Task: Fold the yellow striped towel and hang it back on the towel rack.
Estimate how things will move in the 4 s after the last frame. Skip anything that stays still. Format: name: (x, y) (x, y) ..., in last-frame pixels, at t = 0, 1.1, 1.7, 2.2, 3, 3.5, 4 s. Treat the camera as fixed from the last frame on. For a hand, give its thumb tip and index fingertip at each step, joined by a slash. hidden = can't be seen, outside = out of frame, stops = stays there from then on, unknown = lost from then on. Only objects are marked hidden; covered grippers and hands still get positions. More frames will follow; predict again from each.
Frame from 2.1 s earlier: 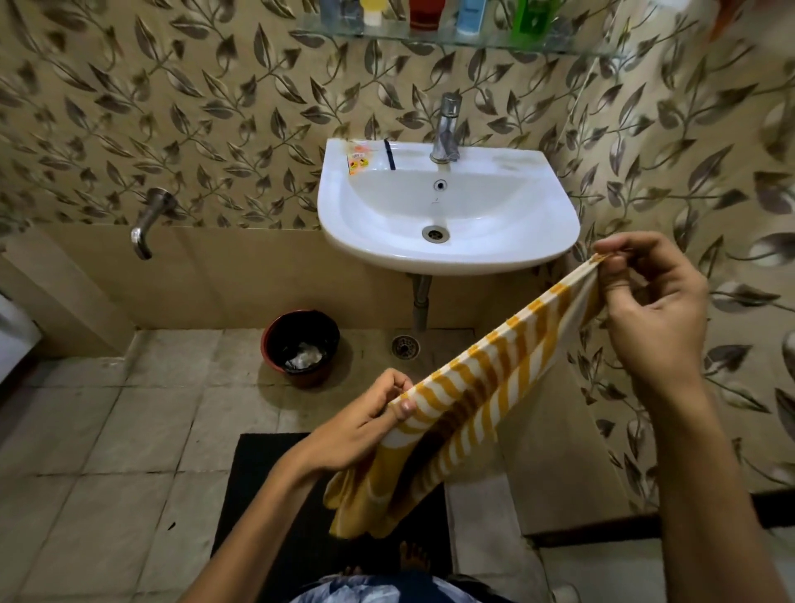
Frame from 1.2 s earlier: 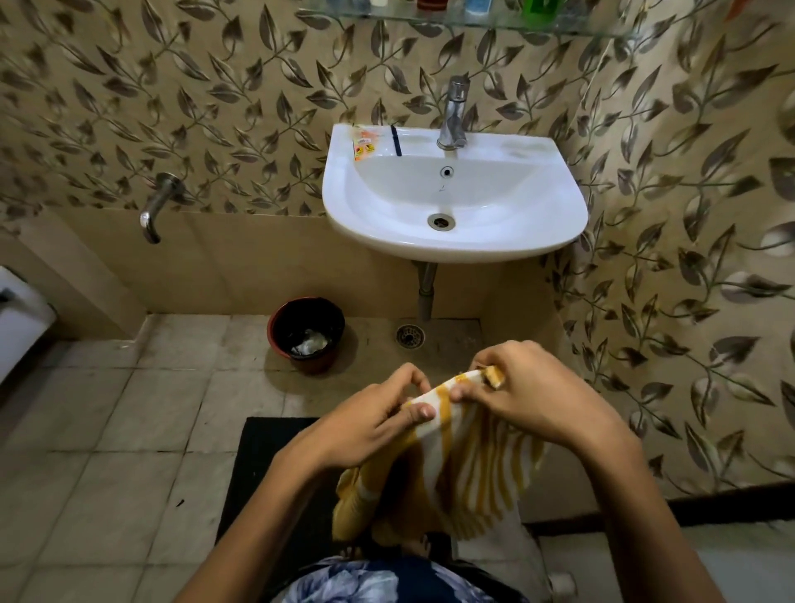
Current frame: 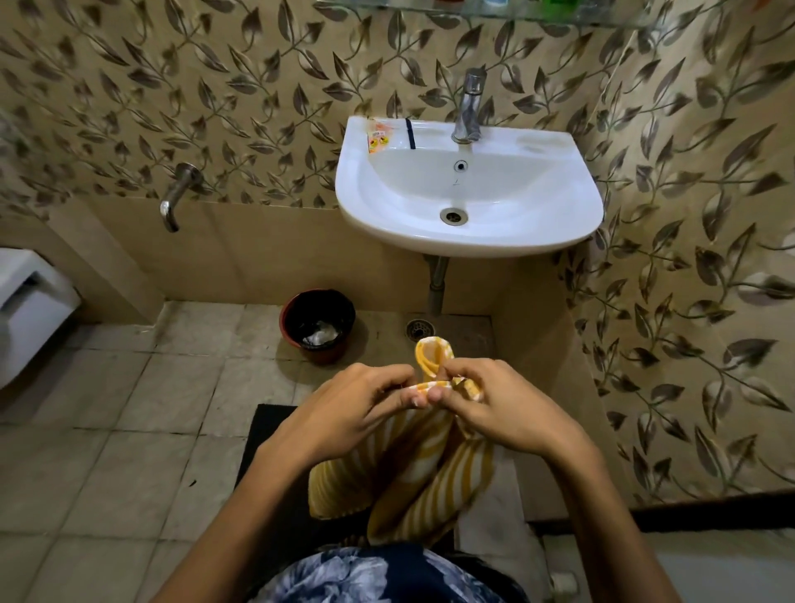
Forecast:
yellow and white striped towel: (407, 463) (391, 450) (395, 456) (416, 461) (393, 484) (441, 444) (497, 415)
left hand: (426, 388)/(413, 407) (412, 381)/(401, 393) (385, 411)/(405, 389) (403, 444)/(415, 411) (412, 440)/(422, 436) (380, 443)/(381, 438) (410, 415)/(404, 416)
right hand: (422, 388)/(437, 404) (399, 390)/(408, 396) (418, 365)/(420, 370) (420, 399)/(419, 385) (424, 440)/(420, 426) (487, 400)/(478, 373) (577, 359)/(590, 346)

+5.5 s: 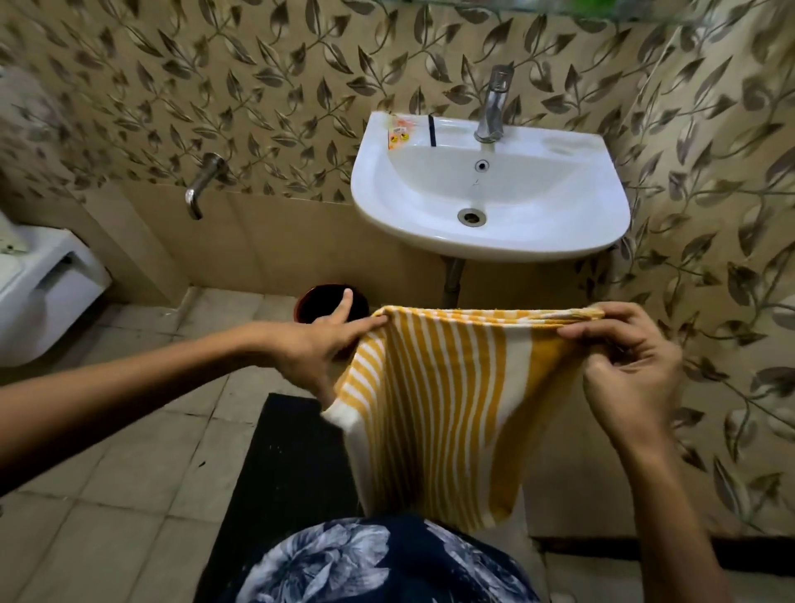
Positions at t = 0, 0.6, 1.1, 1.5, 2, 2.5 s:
yellow and white striped towel: (453, 404) (387, 397) (350, 419) (361, 411) (379, 385) (383, 353)
left hand: (337, 413)/(388, 309) (367, 403)/(335, 306) (377, 398)/(317, 317) (384, 416)/(315, 344) (300, 380)/(319, 353) (304, 306)/(304, 292)
right hand: (587, 353)/(566, 324) (456, 408)/(423, 383) (344, 430)/(372, 361) (358, 408)/(365, 380) (442, 367)/(439, 351) (486, 325)/(484, 298)

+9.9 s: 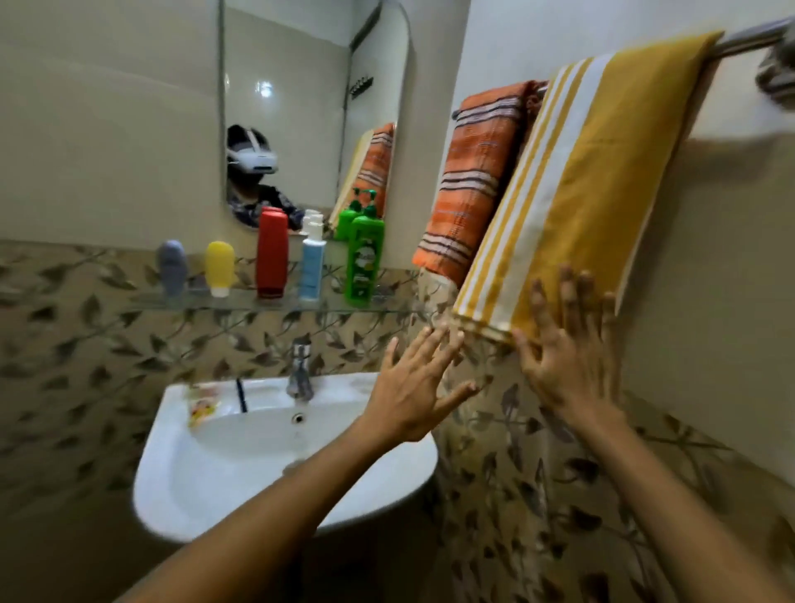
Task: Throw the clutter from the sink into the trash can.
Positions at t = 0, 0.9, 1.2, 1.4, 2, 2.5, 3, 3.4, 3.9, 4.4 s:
printed plastic wrapper with dark edge: (217, 400) (217, 400) (217, 400) (217, 400) (217, 400) (217, 390) (196, 395) (104, 431) outside outside
left hand: (472, 381)/(461, 329) (252, 407)/(231, 371) (231, 359)/(211, 329) (221, 366)/(199, 339) (222, 403)/(195, 401) (202, 397)/(203, 421) (175, 416)/(200, 423) (91, 459)/(95, 457) outside outside
right hand: (516, 329)/(536, 275) (311, 406)/(330, 364) (290, 364)/(307, 328) (267, 371)/(282, 335) (250, 398)/(263, 390) (240, 401)/(237, 404) (212, 419)/(206, 421) (149, 439)/(145, 445) (49, 512)/(56, 513) outside

